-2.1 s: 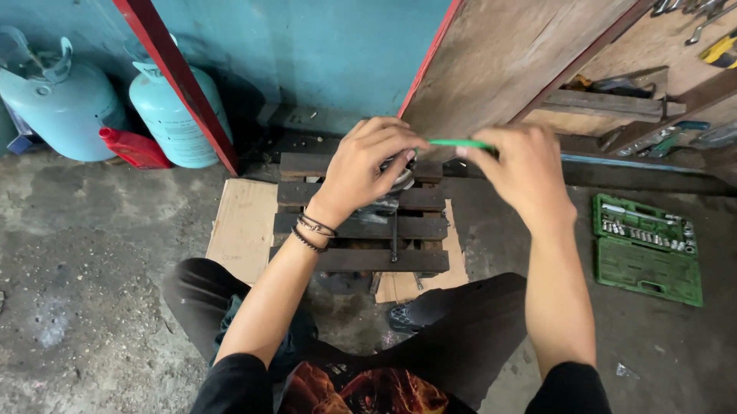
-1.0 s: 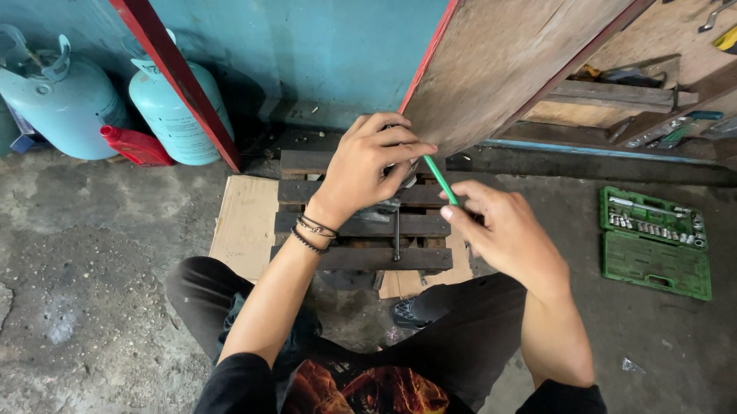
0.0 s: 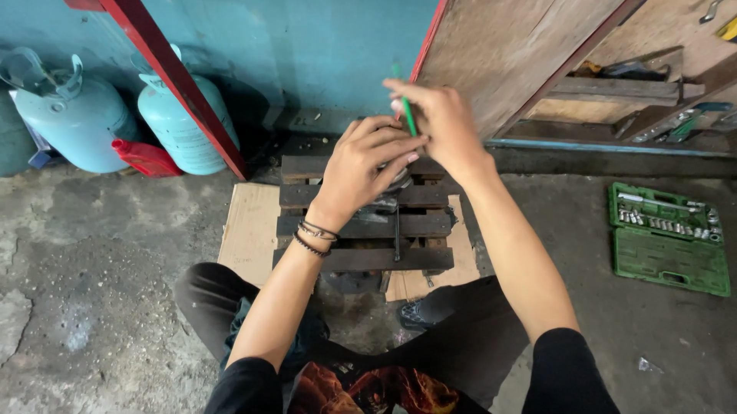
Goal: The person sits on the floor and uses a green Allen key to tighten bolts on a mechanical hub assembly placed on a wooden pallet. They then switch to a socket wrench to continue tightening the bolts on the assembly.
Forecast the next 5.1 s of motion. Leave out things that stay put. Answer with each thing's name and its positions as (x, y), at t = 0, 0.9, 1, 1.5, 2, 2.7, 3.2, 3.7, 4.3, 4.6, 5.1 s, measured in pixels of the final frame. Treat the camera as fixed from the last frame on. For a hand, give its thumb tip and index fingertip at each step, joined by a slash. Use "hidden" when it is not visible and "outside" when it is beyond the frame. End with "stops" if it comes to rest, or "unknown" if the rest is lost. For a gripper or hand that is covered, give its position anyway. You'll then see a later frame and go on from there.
green Allen key: (407, 106) (438, 174) (436, 178) (447, 167) (392, 106) (443, 120) (452, 173) (438, 182) (409, 112) (388, 103) (424, 135)
right hand: (395, 114)/(379, 85) (447, 203)/(442, 185) (447, 203)/(440, 185) (463, 186)/(450, 174) (409, 139)/(377, 102) (446, 124)/(440, 111) (453, 185)/(446, 172) (455, 203)/(442, 171) (416, 121)/(397, 109) (399, 121)/(378, 105) (435, 129)/(422, 115)

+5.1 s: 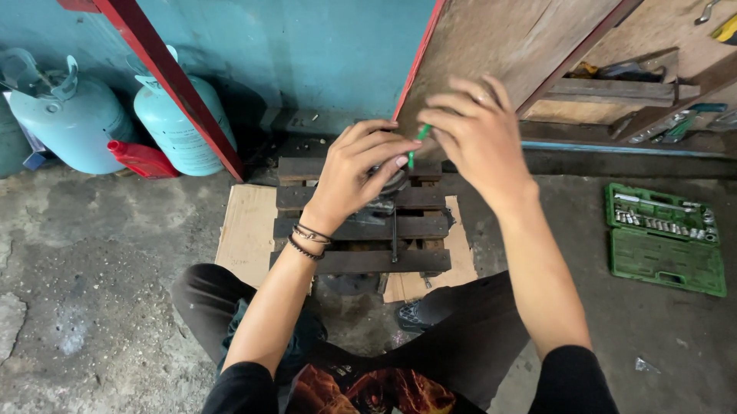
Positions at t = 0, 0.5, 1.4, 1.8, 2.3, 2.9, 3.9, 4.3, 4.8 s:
green Allen key: (423, 135) (441, 164) (429, 132) (383, 104) (476, 120) (418, 212) stops
long dark bolt: hidden hidden hidden hidden hidden hidden hidden (404, 152) (425, 127)
left hand: (405, 163)/(417, 143) (408, 152)/(419, 144) (409, 154)/(419, 147) (400, 151)/(418, 143) (403, 150)/(414, 136) (393, 149)/(413, 141) (387, 138)/(401, 105) (388, 139)/(401, 108) (390, 142)/(403, 121)
right hand: (433, 128)/(420, 115) (449, 175)/(440, 163) (441, 131)/(426, 121) (395, 120)/(373, 107) (452, 121)/(449, 117) (411, 208)/(422, 211) (400, 163)/(400, 154) (412, 152)/(399, 151) (445, 93)/(429, 91)

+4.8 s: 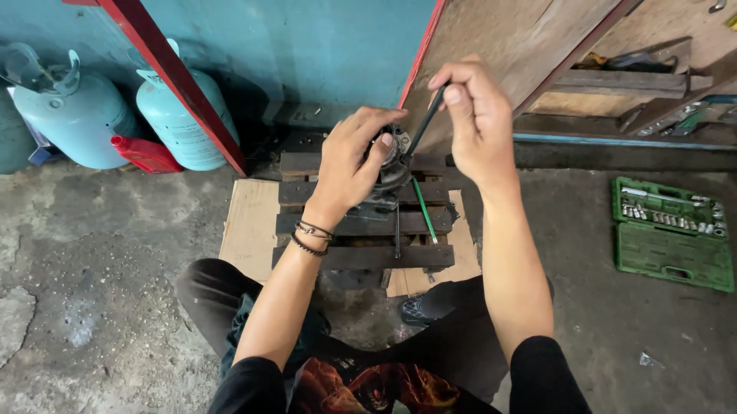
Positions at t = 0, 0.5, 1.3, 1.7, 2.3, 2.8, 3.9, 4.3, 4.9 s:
silver metal hub assembly: (383, 171) (384, 165) (381, 161) (375, 155) stops
long dark bolt: (425, 122) (451, 113) (436, 223) (401, 264) (332, 230) (328, 212) (341, 233) (362, 234) (405, 252)
left hand: (390, 138)/(403, 116) (387, 134)/(402, 112) (386, 127)/(405, 109) (411, 260)/(431, 220) (352, 225)/(364, 219) (329, 212)/(338, 210) (343, 229)/(356, 227) (359, 241)/(369, 234) (359, 254)/(380, 258)
right hand: (445, 86)/(429, 85) (502, 72)/(487, 62) (448, 224)/(445, 213) (415, 266)/(414, 260) (390, 269)/(382, 256) (383, 274)/(377, 269) (366, 255)/(366, 233) (352, 234)/(346, 224) (405, 252)/(394, 252)

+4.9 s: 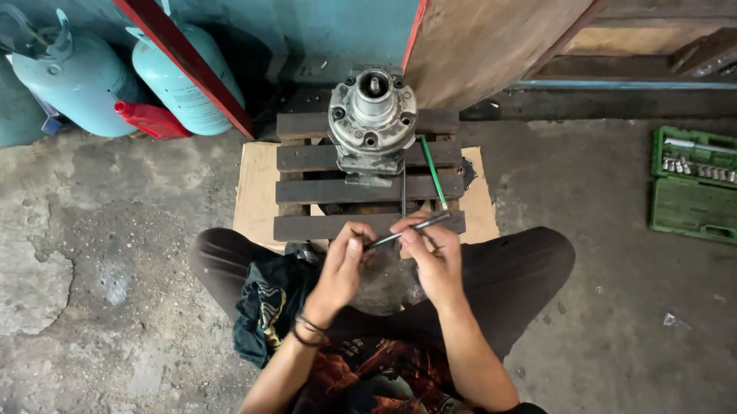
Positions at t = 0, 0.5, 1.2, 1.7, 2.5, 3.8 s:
long dark bolt: (405, 232) (430, 216) (404, 180) (403, 192) stops
left hand: (352, 238)/(377, 240) (371, 247)/(383, 225) (383, 259)/(393, 245) (388, 267)/(391, 249) (375, 192)/(327, 70) (362, 169)/(353, 68)
right hand: (402, 235)/(391, 235) (404, 237)/(395, 229) (410, 211)/(422, 218) (408, 222)/(424, 208) (434, 197)/(439, 189) (433, 199)/(440, 187)

